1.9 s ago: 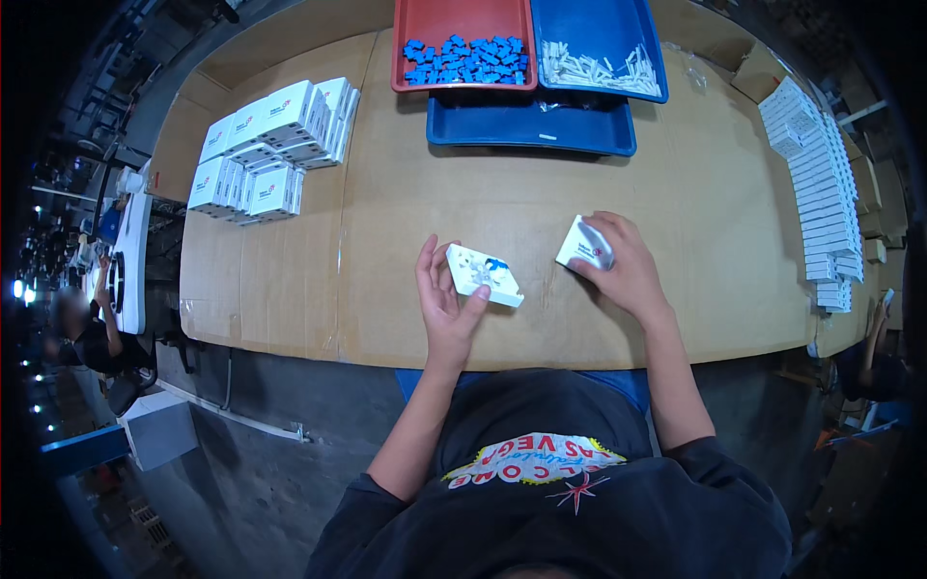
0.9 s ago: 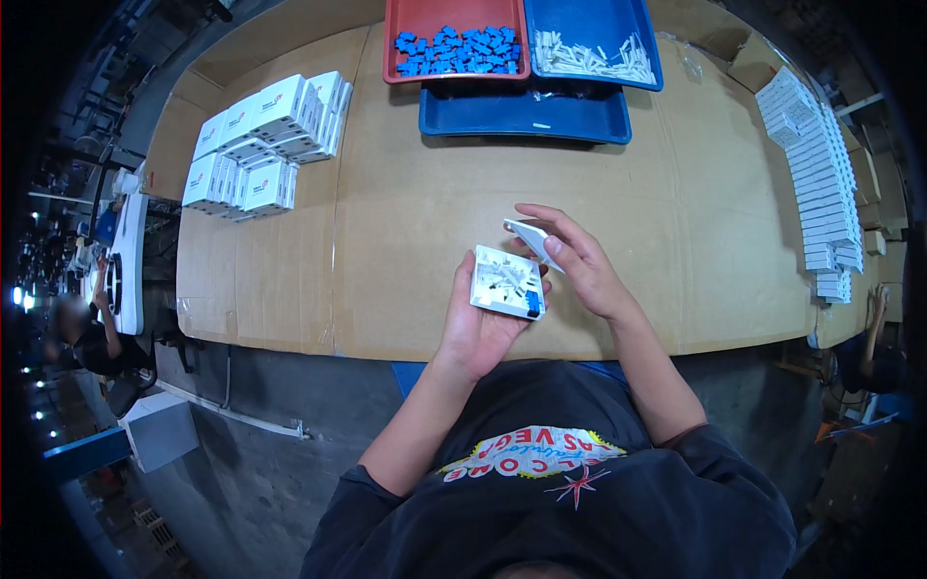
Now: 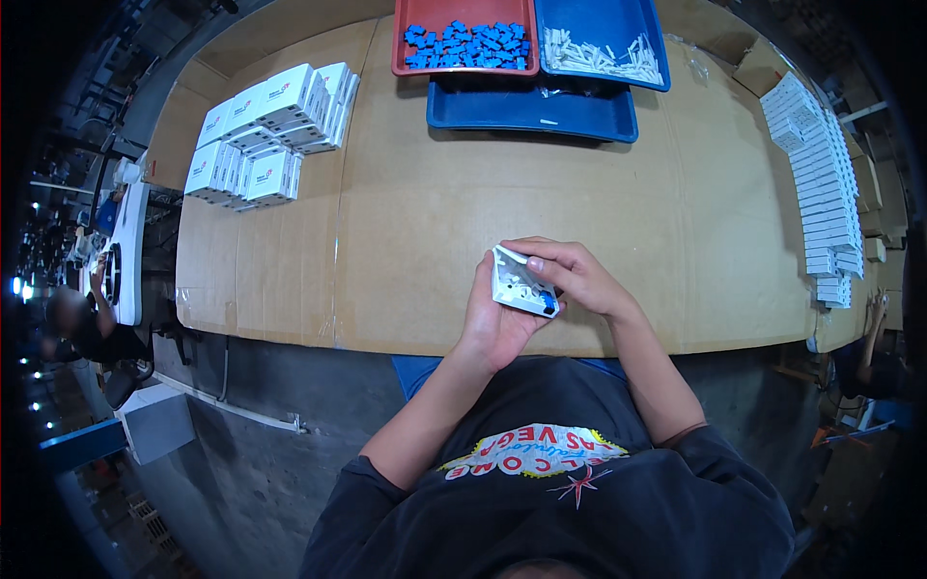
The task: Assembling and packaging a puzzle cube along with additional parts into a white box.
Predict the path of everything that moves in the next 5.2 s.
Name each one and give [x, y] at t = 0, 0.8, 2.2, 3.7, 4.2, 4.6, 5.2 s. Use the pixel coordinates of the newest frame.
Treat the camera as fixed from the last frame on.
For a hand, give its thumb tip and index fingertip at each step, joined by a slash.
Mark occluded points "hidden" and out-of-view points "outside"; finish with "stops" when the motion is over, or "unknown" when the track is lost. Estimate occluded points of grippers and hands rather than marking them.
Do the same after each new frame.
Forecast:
white plastic box base with blue connector: [523, 285] [525, 287] [506, 289] [523, 295] [528, 256] [525, 291] [525, 300]
white box lid with logo: [524, 261] [526, 262] [517, 283] [529, 315] [526, 276] [526, 306] [527, 315]
left hand: [490, 254]/[536, 248] [493, 252]/[537, 251] [469, 250]/[518, 240] [530, 324]/[516, 286] [454, 262]/[442, 219] [519, 321]/[514, 268] [514, 331]/[504, 284]
right hand: [529, 265]/[504, 246] [523, 261]/[505, 255] [517, 321]/[489, 261] [566, 300]/[554, 265] [537, 297]/[547, 246] [528, 326]/[532, 281] [538, 331]/[539, 282]

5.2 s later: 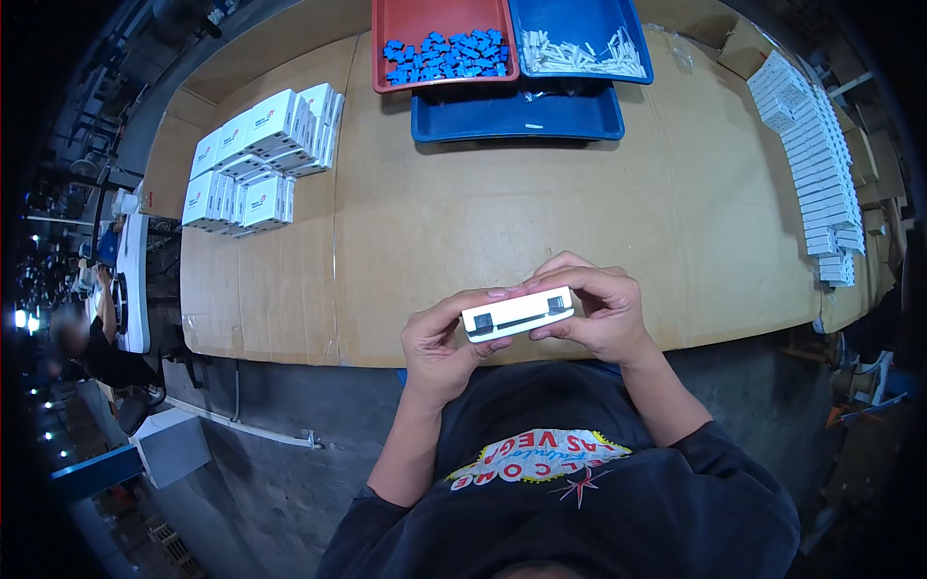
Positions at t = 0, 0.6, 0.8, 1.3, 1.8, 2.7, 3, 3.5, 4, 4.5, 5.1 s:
white plastic box base with blue connector: [517, 310] [519, 304] [517, 303] [510, 301] [511, 293] [502, 295] [485, 255] [580, 243] [673, 169] [783, 129] [797, 103]
white box lid with logo: [520, 324] [516, 319] [514, 316] [512, 310] [515, 300] hidden hidden [543, 234] [639, 169] [777, 125] [795, 99]
left hand: [509, 342]/[495, 296] [504, 335]/[494, 293] [502, 333]/[494, 293] [506, 320]/[493, 287] [518, 317]/[507, 281] [419, 268]/[490, 261] [460, 278]/[482, 260] [521, 322]/[493, 256] [523, 309]/[499, 250] [531, 302]/[512, 255] [533, 306]/[518, 260]
right hand: [532, 340]/[529, 291] [529, 332]/[527, 291] [529, 329]/[526, 290] [524, 313]/[519, 268] [526, 304]/[524, 276] [556, 308]/[531, 298] [540, 265]/[540, 223] [533, 285]/[582, 187] [628, 202]/[657, 155] [765, 121]/[790, 137] [778, 94]/[805, 112]

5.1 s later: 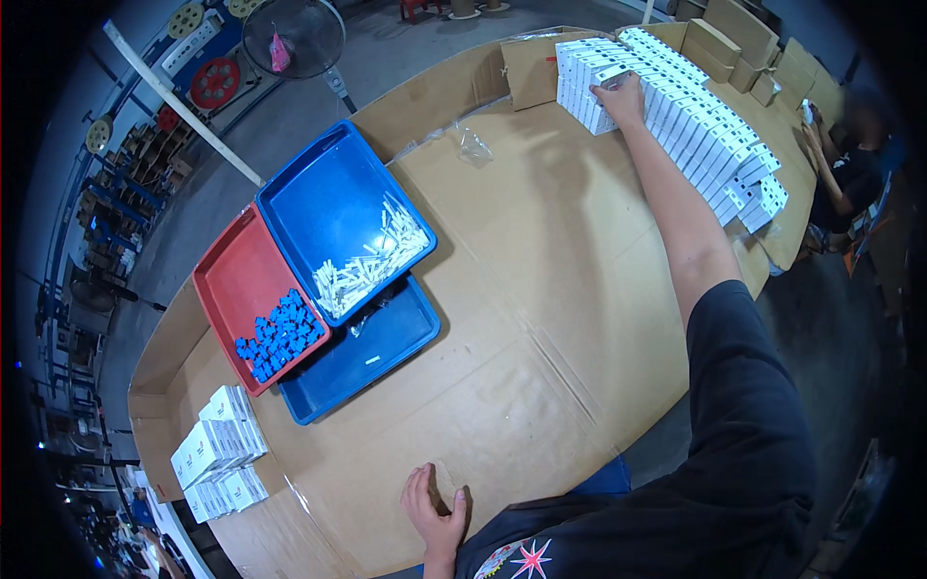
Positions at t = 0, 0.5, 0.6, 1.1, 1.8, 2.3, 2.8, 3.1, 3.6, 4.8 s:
white plastic box base with blue connector: [613, 80] [618, 84] [615, 83] [612, 138] [615, 134] [611, 122] [614, 116] [612, 116] stops
right hand: [590, 87]/[629, 75] [595, 91]/[623, 80] [593, 93]/[618, 82] [616, 133]/[634, 129] [612, 147]/[632, 132] [605, 127]/[629, 112] [596, 119]/[624, 110] [594, 124]/[620, 117] [572, 265]/[570, 255] [305, 437]/[281, 419]

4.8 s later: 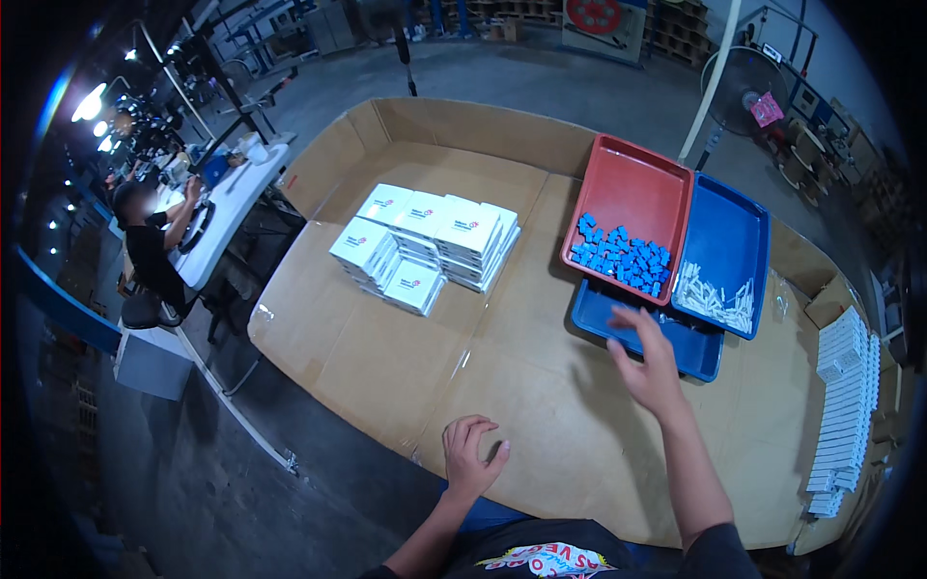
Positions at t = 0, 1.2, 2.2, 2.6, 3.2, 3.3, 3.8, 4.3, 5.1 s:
white plastic box with logo: hidden [463, 188] [610, 416] [587, 509] [586, 527] [587, 527] [589, 509] [594, 497] [575, 487]
left hand: [505, 442]/[494, 430] [497, 457]/[488, 447] [516, 446]/[517, 428] [580, 484]/[602, 486] [578, 507]/[600, 502] [578, 508]/[601, 502] [584, 493]/[603, 485] [588, 481]/[603, 479] [581, 486]/[577, 448]
right hand: [615, 345]/[618, 314] [465, 191]/[476, 181] [631, 412]/[633, 380] [593, 513]/[603, 478] [569, 552]/[597, 510] [570, 554]/[597, 511] [586, 544]/[603, 492] [593, 529]/[607, 480] [577, 508]/[584, 477]

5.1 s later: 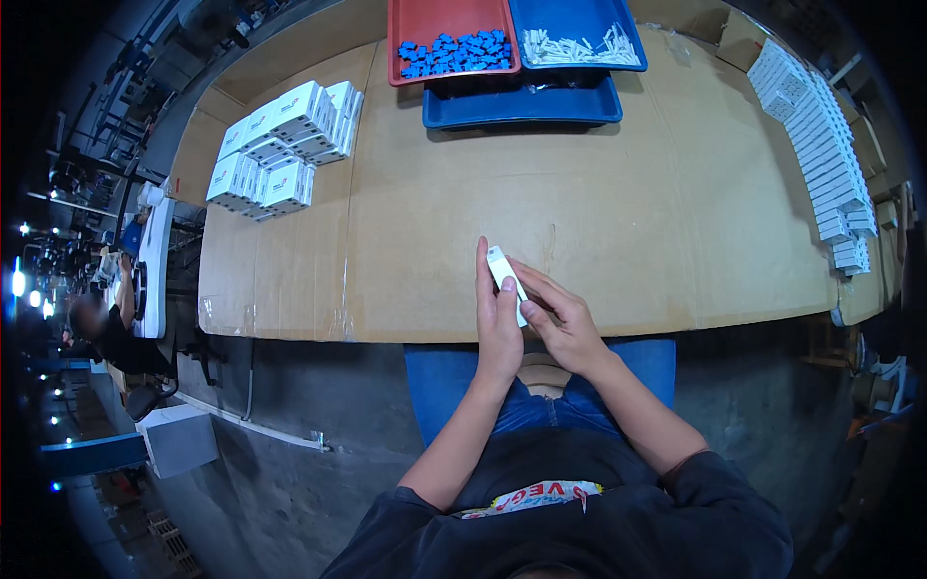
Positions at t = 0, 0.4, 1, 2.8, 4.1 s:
white plastic box with logo: [507, 284] [507, 282] [499, 291] [500, 315] [530, 315]
left hand: [507, 276]/[488, 241] [507, 281]/[490, 243] [511, 300]/[474, 250] [491, 349]/[489, 269] [489, 289]/[542, 277]
right hand: [522, 307]/[514, 269] [525, 309]/[517, 268] [537, 301]/[518, 272] [517, 327]/[506, 293] [524, 363]/[528, 288]

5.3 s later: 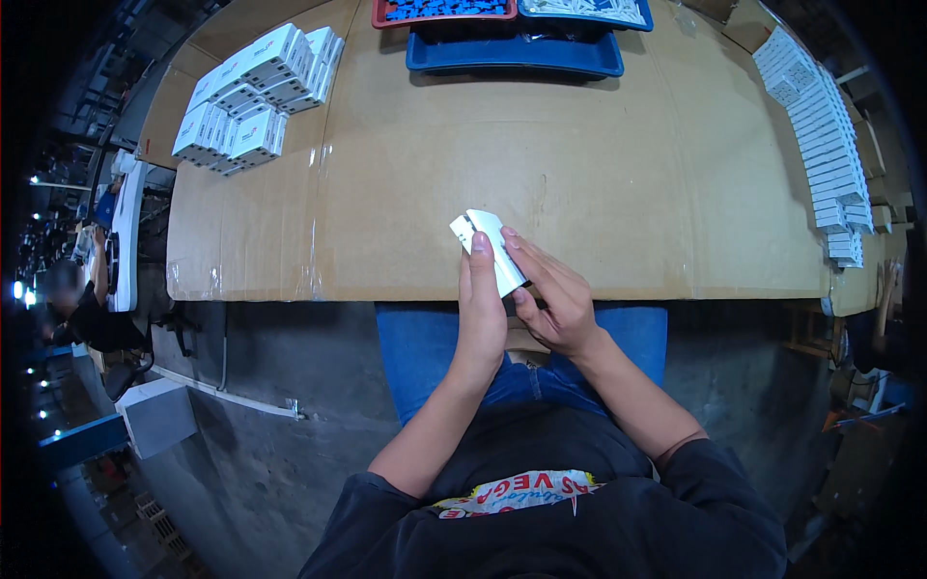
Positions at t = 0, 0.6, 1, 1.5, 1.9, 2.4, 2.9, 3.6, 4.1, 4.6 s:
white plastic box with logo: [490, 250] [491, 253] [491, 258] [505, 240] [500, 243] [496, 248] [505, 257] [502, 271] [501, 285] [508, 296]
left hand: [472, 238]/[499, 230] [472, 240]/[509, 247] [471, 246]/[505, 250] [525, 274]/[455, 194] [486, 241]/[487, 203] [492, 264]/[478, 206] [500, 283]/[485, 208] [535, 304]/[464, 207] [499, 314]/[494, 230] [494, 329]/[497, 238]
right hand: [510, 287]/[508, 243] [525, 280]/[515, 242] [522, 283]/[515, 248] [543, 239]/[513, 231] [506, 276]/[515, 228] [507, 289]/[511, 240] [523, 297]/[525, 247] [510, 288]/[509, 237] [508, 302]/[508, 249] [521, 307]/[511, 255]

